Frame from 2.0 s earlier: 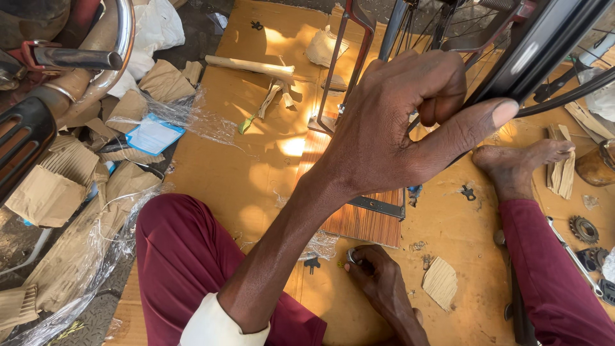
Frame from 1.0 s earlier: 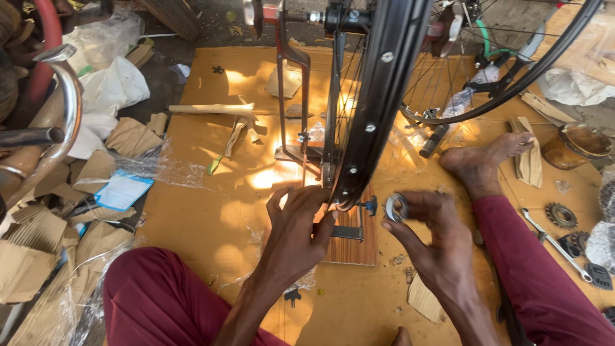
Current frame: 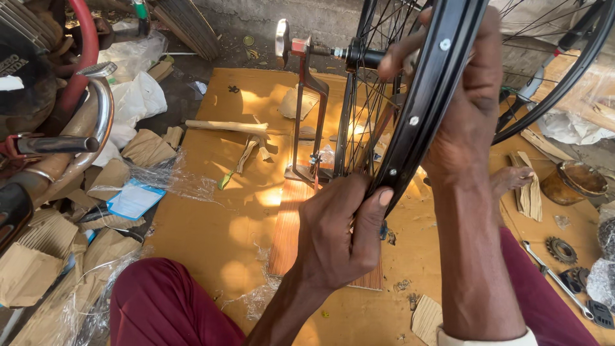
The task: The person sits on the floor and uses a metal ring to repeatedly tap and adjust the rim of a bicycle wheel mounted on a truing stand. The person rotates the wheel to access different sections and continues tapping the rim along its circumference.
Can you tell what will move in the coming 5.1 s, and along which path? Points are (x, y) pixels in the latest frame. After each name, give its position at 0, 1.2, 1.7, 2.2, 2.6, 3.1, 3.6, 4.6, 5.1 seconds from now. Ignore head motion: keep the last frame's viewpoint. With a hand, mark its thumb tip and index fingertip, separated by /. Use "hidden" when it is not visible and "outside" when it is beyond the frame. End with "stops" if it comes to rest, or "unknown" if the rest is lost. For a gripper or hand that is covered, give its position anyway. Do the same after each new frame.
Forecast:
black spoked bicycle wheel: (415, 96) (430, 79) (428, 77) (424, 79) (422, 92) (435, 78) (431, 85) (439, 73) (437, 73)
metal ring spoke wrench: (411, 63) hidden hidden hidden hidden (421, 48) hidden hidden hidden
left hand: (380, 192)/(369, 208) (388, 193)/(374, 164) (386, 189)/(382, 191) (384, 184)/(379, 191) (390, 182)/(383, 189) (392, 176)/(394, 146) (389, 174)/(392, 150) (398, 176)/(387, 135) (395, 172)/(396, 146)
right hand: (433, 53)/(424, 48) (438, 72)/(467, 35) (438, 44)/(442, 16) (397, 50)/(449, 54) (403, 65)/(437, 64) (429, 49)/(413, 36) (408, 48)/(452, 45) (451, 55)/(471, 24) (431, 38)/(448, 16)

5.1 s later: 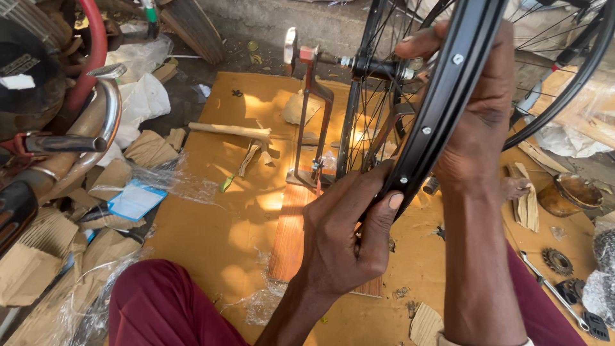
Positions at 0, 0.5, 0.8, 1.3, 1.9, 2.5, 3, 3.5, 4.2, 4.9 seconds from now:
metal ring spoke wrench: hidden (429, 53) (440, 59) (458, 70) (481, 83) (435, 59) (430, 58) (425, 56) (423, 65) (422, 73)
left hand: (391, 191)/(393, 165) (389, 193)/(391, 166) (406, 179)/(393, 143) (395, 192)/(387, 200) (400, 186)/(389, 199) (398, 191)/(383, 208) (406, 184)/(394, 191) (395, 191)/(397, 169) (393, 187)/(397, 167) (400, 188)/(398, 164)
right hand: (427, 69)/(443, 49) (423, 81)/(457, 83) (443, 66)/(466, 51) (465, 73)/(439, 65) (430, 97)/(458, 56) (419, 79)/(472, 86) (439, 79)/(466, 72) (461, 62)/(438, 63) (414, 39)/(456, 64) (446, 79)/(430, 78)

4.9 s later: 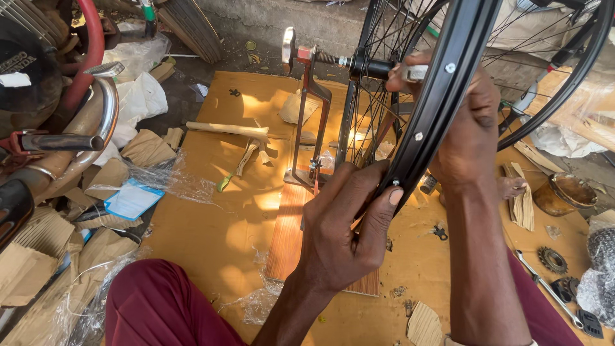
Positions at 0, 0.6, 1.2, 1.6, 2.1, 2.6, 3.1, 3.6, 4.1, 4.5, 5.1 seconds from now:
black spoked bicycle wheel: (430, 101) (432, 91) (434, 95) (437, 90) (432, 91) (437, 92) (408, 140) (399, 167) (394, 176) (397, 167) (394, 162)
metal ring spoke wrench: (415, 73) hidden hidden (416, 78) (425, 62) (427, 65) (443, 143) (385, 278) (343, 305) (339, 307) (338, 306)
left hand: (394, 187)/(392, 163) (389, 188)/(390, 167) (398, 188)/(393, 171) (401, 190)/(397, 173) (402, 174)/(394, 182) (401, 182)/(392, 189) (352, 205)/(353, 208) (315, 179)/(327, 176) (375, 207)/(350, 193) (389, 209)/(355, 198) (392, 204)/(351, 201)
right hand: (439, 79)/(423, 78) (393, 42)/(441, 65) (414, 91)/(455, 98) (429, 92)/(428, 80) (412, 81)/(456, 60) (403, 72)/(449, 82) (429, 148)/(444, 153) (374, 284)/(383, 286) (336, 313)/(345, 314) (331, 316)/(342, 314) (330, 315)/(342, 314)

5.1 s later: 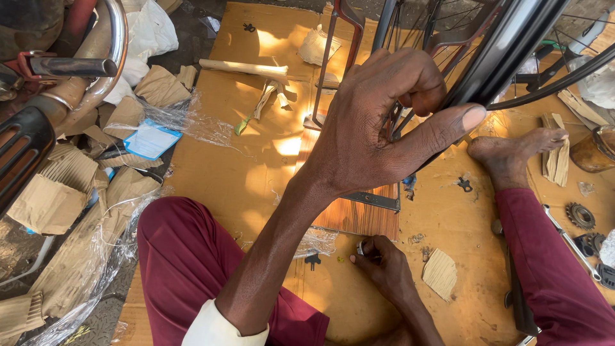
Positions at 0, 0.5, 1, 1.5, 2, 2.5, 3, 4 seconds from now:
black spoked bicycle wheel: (485, 67) (491, 67) (491, 67) (493, 56) (501, 49) (489, 53) (439, 58) outside
metal ring spoke wrench: (362, 249) (363, 248) (362, 247) (362, 248) (362, 247) (397, 234) (469, 151) outside
left hand: (475, 121)/(417, 122) (472, 122)/(416, 126) (467, 120)/(417, 132) (486, 101)/(441, 113) (482, 100)/(429, 117) (412, 107)/(406, 112) (384, 179)/(388, 171) (428, 146)/(436, 110)
right hand: (354, 257)/(367, 257) (354, 256)/(367, 255) (353, 256)/(366, 257) (354, 257)/(367, 257) (354, 256)/(368, 255) (390, 240)/(391, 240) (453, 171)/(490, 140) outside

